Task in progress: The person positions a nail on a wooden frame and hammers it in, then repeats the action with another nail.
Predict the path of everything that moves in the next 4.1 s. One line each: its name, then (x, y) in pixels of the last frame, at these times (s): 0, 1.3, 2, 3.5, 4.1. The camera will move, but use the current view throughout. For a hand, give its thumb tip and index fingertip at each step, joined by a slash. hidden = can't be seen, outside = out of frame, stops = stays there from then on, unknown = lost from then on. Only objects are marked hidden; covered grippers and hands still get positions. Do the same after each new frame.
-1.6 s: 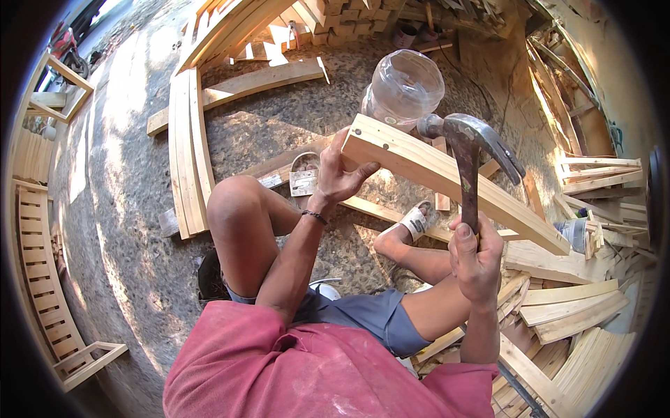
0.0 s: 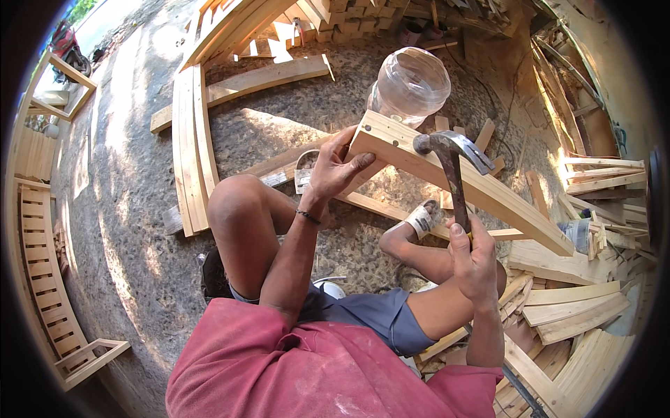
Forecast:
claw hammer: (453, 176) (408, 204) (406, 214) (462, 202) (464, 201)
right hand: (454, 226)/(451, 228) (419, 228)/(430, 222) (418, 235)/(429, 224) (442, 240)/(436, 236) (444, 238)/(438, 234)

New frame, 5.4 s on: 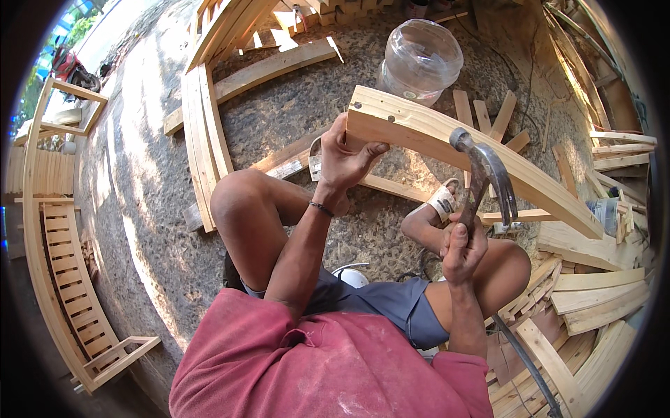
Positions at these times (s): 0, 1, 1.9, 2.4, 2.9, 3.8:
claw hammer: (478, 182) (481, 183) (446, 182) (584, 289) (421, 287) hidden
left hand: (389, 146)/(372, 114) (390, 147)/(372, 117) (322, 129)/(326, 124) (322, 108)/(319, 93) (310, 108)/(307, 89) (335, 129)/(338, 114)
right hand: (459, 227)/(452, 220) (454, 224)/(450, 219) (439, 226)/(435, 215) (560, 315)/(542, 301) (417, 289)/(420, 290) (417, 297)/(424, 298)

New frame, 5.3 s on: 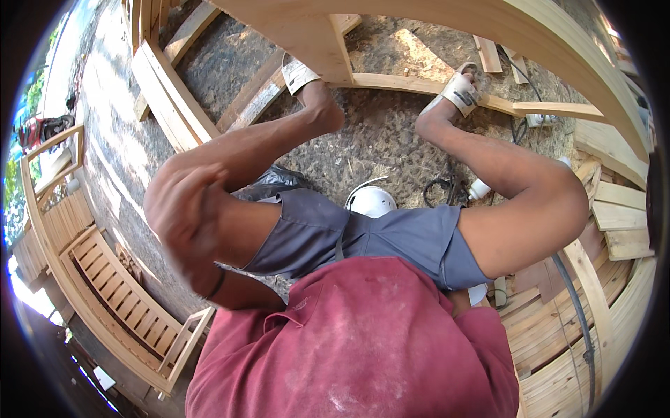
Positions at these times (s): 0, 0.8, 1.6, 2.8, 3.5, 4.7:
claw hammer: hidden hidden hidden hidden (628, 245) outside
long dark nail: hidden hidden hidden (136, 126) outside hidden
left hand: (210, 191)/(206, 175) (303, 187)/(303, 186) (275, 218)/(270, 210) (131, 158)/(128, 148) outside outside
right hand: (463, 230)/(470, 231) (462, 156)/(474, 144) (365, 122)/(373, 106) (478, 211)/(479, 214) (597, 251)/(586, 225) (558, 87)/(536, 63)

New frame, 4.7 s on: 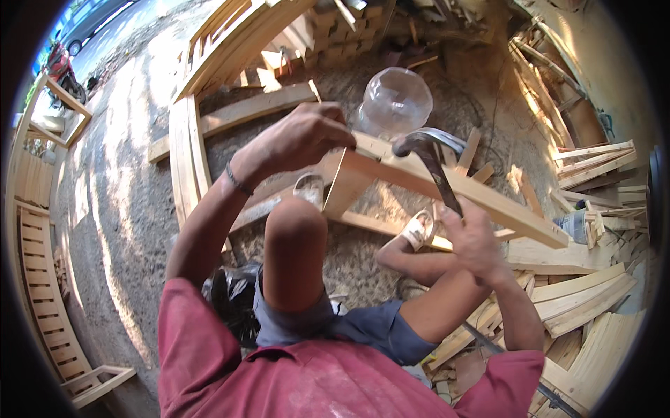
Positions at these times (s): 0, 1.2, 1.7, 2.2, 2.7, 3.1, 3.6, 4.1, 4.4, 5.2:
claw hammer: (439, 178) (470, 171) (456, 175) (423, 163) (397, 165) (397, 165) (399, 166) (410, 161) (416, 158) (437, 144)
left hand: (347, 144)/(356, 141) (326, 146)/(335, 138) (314, 156)/(333, 145) (315, 158)/(335, 149) (322, 159)/(329, 151) (323, 161)/(328, 150) (321, 161)/(339, 146) (317, 162)/(338, 147) (323, 159)/(339, 147) (317, 158)/(335, 146)
right hand: (459, 212)/(454, 205) (466, 205)/(460, 219) (454, 209)/(448, 223) (428, 200)/(426, 209) (408, 204)/(413, 200) (407, 208)/(413, 201) (406, 195)/(408, 199) (413, 196)/(418, 205) (425, 185)/(424, 193) (437, 179)/(428, 195)

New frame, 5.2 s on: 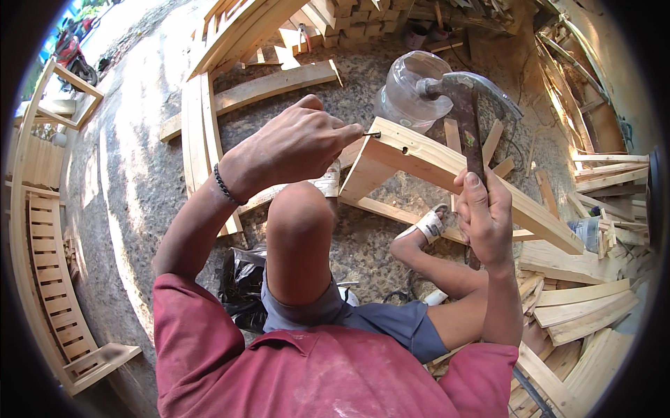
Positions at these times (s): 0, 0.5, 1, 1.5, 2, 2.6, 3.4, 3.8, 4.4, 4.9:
claw hammer: (470, 138) (429, 154) (429, 156) (430, 158) (457, 149) (431, 159) (446, 159) hidden (544, 158) (492, 175)
long dark nail: (371, 134) (373, 134) (373, 136) (372, 134) (372, 136) (372, 135) (374, 134) (375, 137) (372, 134) (391, 144)
left hand: (336, 143)/(357, 131) (339, 145)/(362, 132) (344, 146)/(360, 133) (342, 147)/(358, 133) (343, 147)/(361, 134) (334, 143)/(358, 130) (336, 145)/(359, 131) (343, 143)/(361, 131) (350, 136)/(358, 131) (367, 127)/(373, 129)
right hand: (467, 177)/(455, 193) (435, 188)/(433, 199) (433, 189)/(431, 201) (431, 189)/(429, 201) (451, 182)/(446, 193) (435, 197)/(439, 204) (467, 185)/(463, 186) (650, 200)/(630, 179) (528, 190)/(506, 202) (483, 201)/(471, 211)

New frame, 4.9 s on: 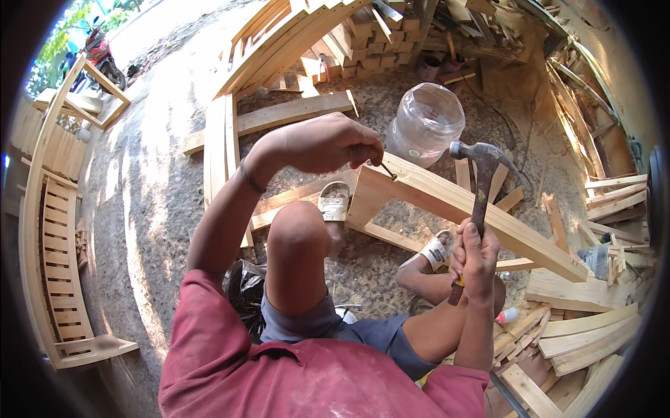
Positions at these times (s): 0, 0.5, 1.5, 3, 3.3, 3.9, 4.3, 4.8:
claw hammer: (482, 199) (472, 204) (433, 162) (432, 180) (419, 169) (430, 174) (411, 179) (442, 171)
long dark nail: (386, 169) (360, 156) (370, 160) (368, 158) (370, 158) (368, 161) (375, 161) (383, 161)
left hand: (365, 153)/(371, 155) (341, 157)/(349, 150) (331, 156)/(362, 154) (335, 164)/(358, 156) (334, 157)/(358, 153) (336, 161)/(355, 156) (341, 158)/(361, 152) (342, 162)/(357, 156)
right hand: (471, 223)/(461, 234) (463, 231)/(453, 241) (451, 198)/(452, 204) (437, 218)/(438, 229) (438, 205)/(441, 210) (437, 209)/(440, 219) (422, 211)/(432, 225) (469, 218)/(471, 218)

